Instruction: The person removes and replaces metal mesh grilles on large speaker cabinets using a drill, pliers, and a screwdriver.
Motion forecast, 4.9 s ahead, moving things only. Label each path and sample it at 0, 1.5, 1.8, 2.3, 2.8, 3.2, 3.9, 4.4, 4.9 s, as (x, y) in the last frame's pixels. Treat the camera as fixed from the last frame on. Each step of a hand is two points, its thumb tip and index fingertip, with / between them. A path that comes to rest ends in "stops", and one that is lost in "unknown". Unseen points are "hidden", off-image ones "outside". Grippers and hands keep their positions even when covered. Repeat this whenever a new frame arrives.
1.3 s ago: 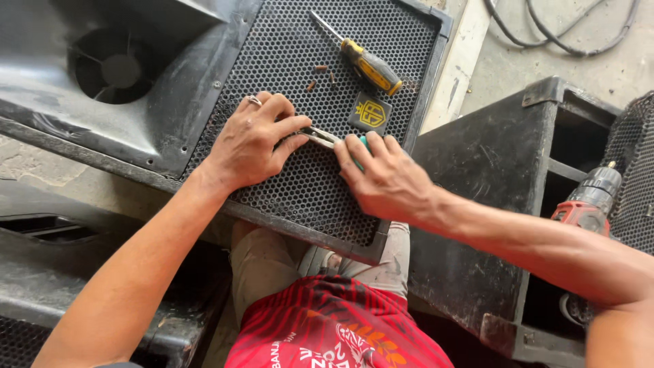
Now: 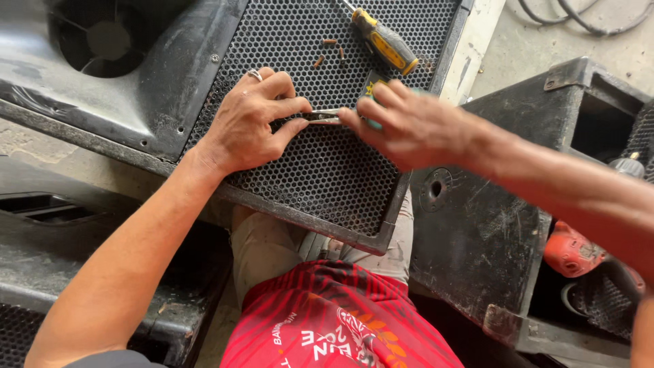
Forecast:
teal-handled needle-nose pliers: (353, 118) (338, 134) (348, 141) (361, 126) (346, 141) (362, 114) (357, 126) (351, 137) (350, 121)
left hand: (310, 126)/(310, 114) (315, 112)/(318, 105) (303, 100)/(299, 110) (297, 101)/(302, 87) (297, 113)/(308, 88) (293, 116)/(306, 83) (288, 109)/(302, 69) (290, 109)/(305, 83) (289, 108)/(304, 85)
right hand: (369, 134)/(344, 114) (334, 171)/(342, 132) (334, 187)/(379, 138) (370, 169)/(383, 117) (339, 191)/(375, 131) (383, 156)/(376, 98) (371, 170)/(374, 111) (346, 179)/(373, 111) (359, 170)/(357, 101)

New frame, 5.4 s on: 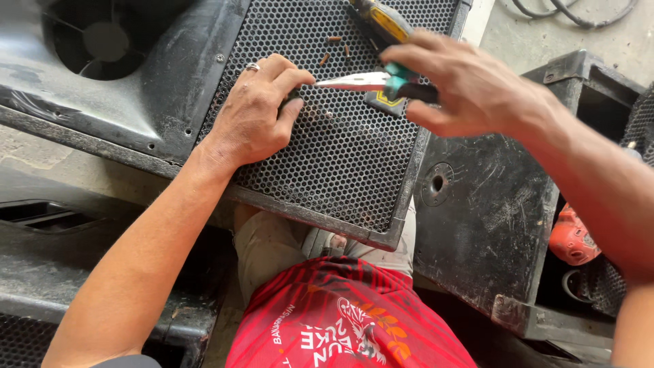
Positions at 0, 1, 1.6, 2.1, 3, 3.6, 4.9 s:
teal-handled needle-nose pliers: (382, 82) (440, 200) (433, 155) (404, 142) (403, 137) (403, 136) (265, 162)
left hand: (300, 110)/(313, 87) (314, 115)/(319, 118) (343, 103)/(322, 117) (332, 114)/(327, 113) (352, 111)/(333, 112) (354, 90)/(337, 100) (183, 161)/(170, 137)
right hand: (412, 108)/(384, 69) (442, 218)/(438, 213) (425, 186)/(433, 170) (409, 170)/(421, 154) (406, 165)/(419, 149) (406, 165)/(420, 151) (290, 175)/(298, 187)

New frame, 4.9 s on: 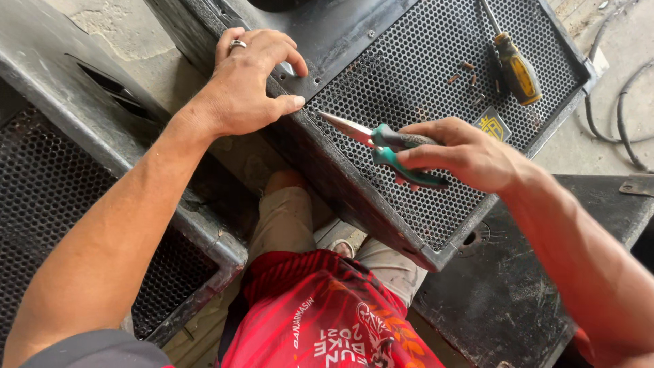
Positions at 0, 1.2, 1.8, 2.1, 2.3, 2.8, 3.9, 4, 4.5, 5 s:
teal-handled needle-nose pliers: (380, 143) hidden (571, 46) (551, 59) (570, 55) (567, 69) (567, 63) (567, 63) (627, 224) outside
yellow and black screwdriver: (511, 57) (511, 57) (511, 57) (511, 57) (511, 57) (511, 57) (542, 68) (544, 69) (611, 214) outside
left hand: (298, 110)/(301, 84) (299, 116)/(303, 91) (479, 86)/(472, 69) (432, 96)/(444, 95) (434, 102)/(434, 104) (411, 90)/(413, 99) (423, 35)/(420, 56) (420, 52)/(421, 63) (416, 95)/(394, 95) (456, 106)/(424, 116)
right hand: (403, 164)/(398, 178) (651, 49)/(644, 53) (535, 68)/(542, 83) (518, 88)/(542, 91) (507, 85)/(549, 65) (475, 85)/(480, 66) unknown

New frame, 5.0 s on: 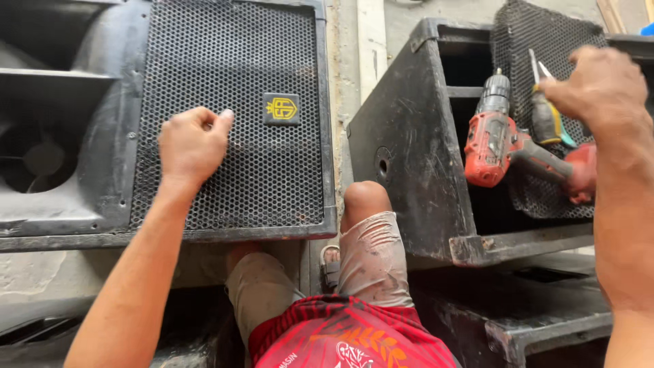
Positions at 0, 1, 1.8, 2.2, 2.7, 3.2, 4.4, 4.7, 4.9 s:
red cordless drill: (508, 151) (508, 151) (508, 151) (431, 1) outside outside outside outside outside
left hand: (231, 114)/(221, 139) (148, 98)/(148, 115) (236, 82)/(225, 98) (268, 47)/(282, 63) outside outside/(346, 0) outside outside outside

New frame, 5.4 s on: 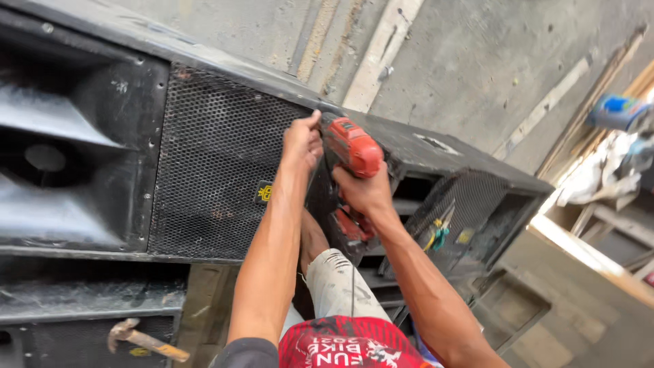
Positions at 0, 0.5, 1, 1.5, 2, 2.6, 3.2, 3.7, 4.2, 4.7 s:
red cordless drill: (349, 164) (351, 170) (353, 172) (355, 172) (354, 169) (350, 176) (369, 189) (438, 244) (410, 253) (402, 244)
left hand: (322, 114)/(319, 133) (328, 121)/(322, 133) (326, 120)/(324, 131) (326, 123)/(324, 133) (325, 118)/(325, 129) (324, 120)/(325, 131) (325, 124)/(329, 129) (294, 151)/(308, 159) (186, 88)/(170, 79) (198, 80)/(176, 91)
right hand: (338, 179)/(340, 188) (340, 187)/(337, 199) (340, 187)/(337, 202) (343, 188)/(341, 203) (343, 189)/(343, 200) (338, 196)/(336, 202) (348, 208)/(345, 203) (405, 249)/(407, 255) (391, 259)/(387, 242) (384, 252)/(382, 238)

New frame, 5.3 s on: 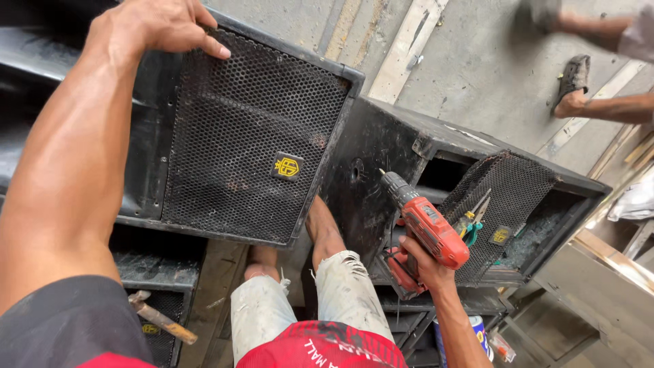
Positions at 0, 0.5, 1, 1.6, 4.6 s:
red cordless drill: (427, 238) (441, 239) (432, 228) (426, 222) (376, 308)
black mesh grille with yellow badge: (250, 138) (250, 137) (237, 149) (242, 148) (122, 189)
left hand: (229, 66)/(216, 39) (227, 70)/(208, 54) (337, 85)/(281, 74) (320, 86)/(287, 79) (17, 293)/outside
right hand: (403, 245)/(404, 229) (419, 245)/(416, 228) (413, 232)/(403, 216) (398, 223)/(392, 227) (355, 314)/(353, 300)

